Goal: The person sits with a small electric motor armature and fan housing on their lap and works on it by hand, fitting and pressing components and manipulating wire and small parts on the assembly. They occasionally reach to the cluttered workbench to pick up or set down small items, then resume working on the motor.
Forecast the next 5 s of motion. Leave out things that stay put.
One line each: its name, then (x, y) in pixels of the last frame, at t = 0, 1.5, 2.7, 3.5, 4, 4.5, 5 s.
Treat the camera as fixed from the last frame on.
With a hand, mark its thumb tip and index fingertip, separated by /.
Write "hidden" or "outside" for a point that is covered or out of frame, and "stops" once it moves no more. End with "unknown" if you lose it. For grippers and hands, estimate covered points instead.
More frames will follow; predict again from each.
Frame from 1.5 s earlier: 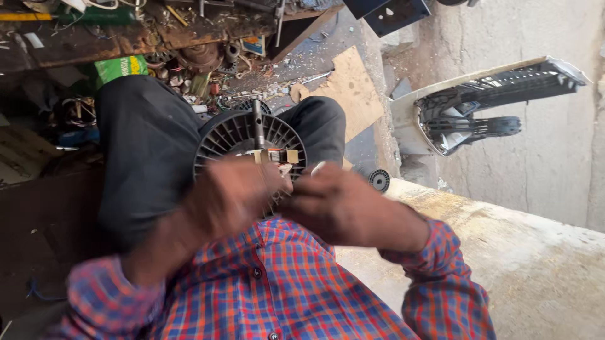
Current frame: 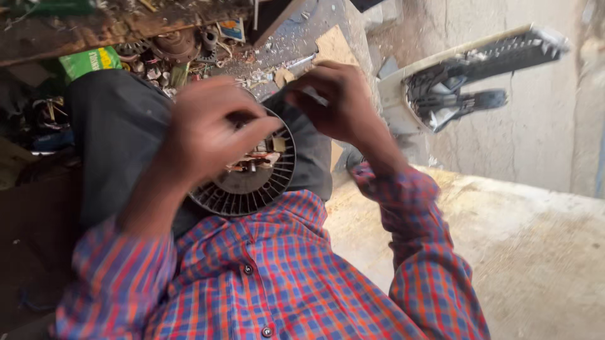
left hand: (275, 129)/(258, 121) (259, 123)/(260, 110) (280, 119)/(273, 106) (253, 158)/(253, 152) (278, 117)/(271, 106) (268, 126)/(259, 115) (261, 179)/(256, 173)
right hand: (293, 110)/(292, 102) (285, 202)/(280, 196) (295, 182)/(292, 175) (274, 187)/(271, 181) (283, 196)/(290, 190) (295, 131)/(282, 114) (283, 162)/(276, 152)

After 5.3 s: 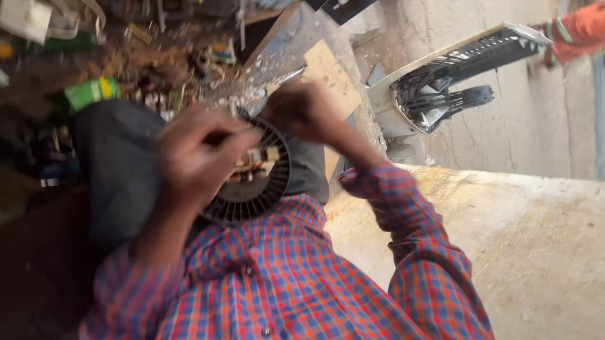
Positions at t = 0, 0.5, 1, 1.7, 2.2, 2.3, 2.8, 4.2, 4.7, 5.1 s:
motor stator with shaft on black ribbed round base: (246, 167) (235, 159) (244, 165) (243, 154) (238, 154) (239, 144) (235, 153) (234, 156) (237, 156) (248, 152)
thin copper winding wire: hidden hidden (256, 141) hidden hidden hidden hidden hidden hidden (249, 123)
left hand: (256, 142)/(245, 142) (254, 187)/(250, 178) (243, 181)/(235, 153) (242, 132)/(227, 103) (247, 124)/(244, 113) (257, 165)/(256, 150) (264, 167)/(270, 153) (259, 124)/(254, 114) (253, 170)/(253, 153) (237, 162)/(232, 159)
right hand: (270, 122)/(268, 116) (270, 174)/(258, 163) (259, 127)/(261, 125) (255, 98)/(257, 96) (281, 204)/(272, 195) (274, 166)/(265, 156) (294, 159)/(290, 148) (284, 199)/(280, 191) (296, 147)/(292, 133) (256, 106)/(263, 103)

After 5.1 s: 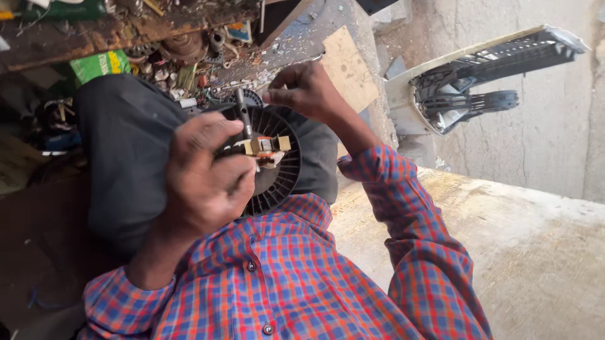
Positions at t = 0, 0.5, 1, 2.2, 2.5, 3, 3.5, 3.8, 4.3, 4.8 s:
motor stator with shaft on black ribbed round base: (257, 153) (248, 149) (239, 157) (246, 164) (249, 153) (245, 160) (248, 163) (249, 152) (243, 162) (254, 168)
thin copper winding wire: (261, 117) hidden hidden (289, 105) (289, 105) (290, 105) (291, 105) (289, 106) (287, 107) (285, 108)
left hand: (245, 162)/(240, 159) (264, 168)/(262, 162) (281, 115)/(273, 105) (276, 127)/(268, 118) (268, 158)/(262, 147) (278, 131)/(275, 116) (281, 128)/(270, 121) (250, 166)/(256, 159) (268, 134)/(265, 126) (266, 136)/(255, 127)
right hand: (269, 101)/(277, 97) (287, 188)/(273, 183) (292, 175)/(289, 166) (298, 108)/(303, 103) (277, 189)/(267, 184) (292, 184)/(284, 177) (294, 122)/(292, 115) (280, 203)/(272, 193) (296, 186)/(285, 181) (293, 101)/(295, 97)

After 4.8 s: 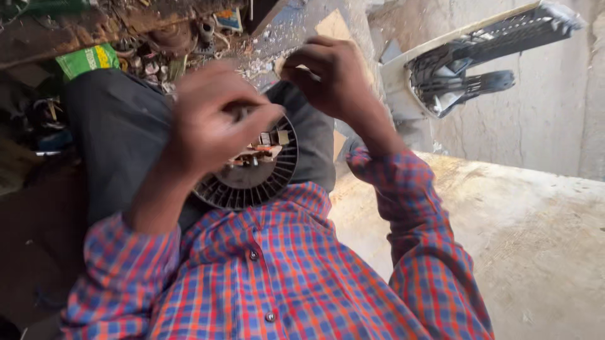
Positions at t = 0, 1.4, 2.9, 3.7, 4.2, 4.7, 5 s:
motor stator with shaft on black ribbed round base: (251, 155) (241, 148) (253, 150) (248, 148) (251, 152) (248, 154) (246, 151)
left hand: (262, 121)/(250, 113) (266, 125)/(259, 112) (257, 151)/(253, 138) (253, 177)/(248, 172) (267, 140)/(261, 127) (283, 129)/(276, 115) (252, 175)/(251, 162)
right hand: (288, 86)/(290, 81) (292, 162)/(287, 156) (284, 185)/(279, 182) (275, 137)/(270, 129) (282, 196)/(276, 191) (297, 163)/(292, 158) (275, 146)/(273, 141)

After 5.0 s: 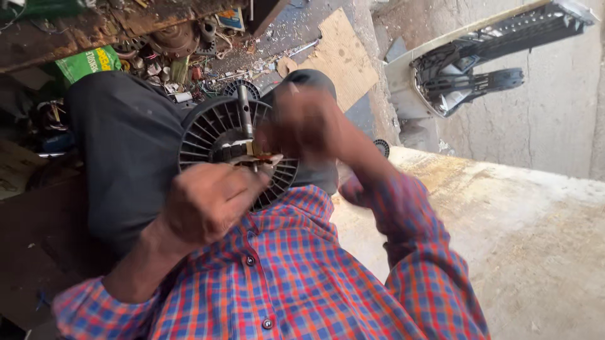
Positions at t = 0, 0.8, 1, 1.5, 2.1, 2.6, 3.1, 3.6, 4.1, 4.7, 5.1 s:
left hand: (249, 178)/(247, 165) (248, 169)/(242, 153) (250, 163)/(252, 133) (249, 160)/(247, 140) (266, 174)/(260, 166) (268, 118)/(258, 104) (243, 164)/(237, 158) (239, 152)/(241, 147) (234, 127)/(222, 124) (248, 170)/(244, 166) (264, 127)/(254, 111)
right hand: (273, 147)/(271, 143) (272, 96)/(272, 93) (267, 98)/(267, 93) (257, 89)/(257, 83) (278, 121)/(278, 112) (297, 140)/(291, 135) (264, 101)/(263, 97) (269, 212)/(267, 205) (256, 104)/(252, 98) (253, 114)/(252, 107) (289, 159)/(280, 156)

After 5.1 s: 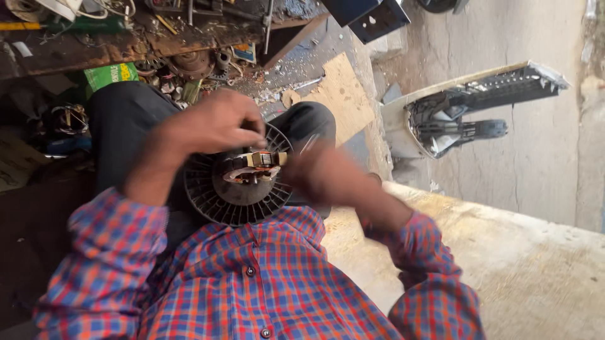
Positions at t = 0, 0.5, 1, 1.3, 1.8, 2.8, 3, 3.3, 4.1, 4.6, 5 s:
motor stator with shaft on black ribbed round base: (246, 169) (256, 171) (240, 175) (235, 173) (235, 173) (263, 169) (259, 163) (250, 168) (249, 169) (258, 165) (254, 163)
left hand: (272, 148)/(264, 133) (258, 160)/(249, 153) (237, 209)/(242, 198) (166, 169)/(163, 156) (165, 210)/(159, 194) (258, 179)/(257, 164) (259, 173)/(257, 162) (268, 138)/(257, 129) (287, 141)/(274, 131) (248, 162)/(242, 160) (270, 149)/(268, 138)
right hand: (291, 180)/(283, 177) (282, 128)/(281, 122) (256, 159)/(257, 145) (294, 144)/(304, 117) (296, 198)/(307, 178) (283, 141)/(266, 131) (259, 143)/(246, 142) (296, 136)/(299, 133) (298, 154)/(297, 148) (283, 120)/(281, 113) (277, 223)/(270, 215)

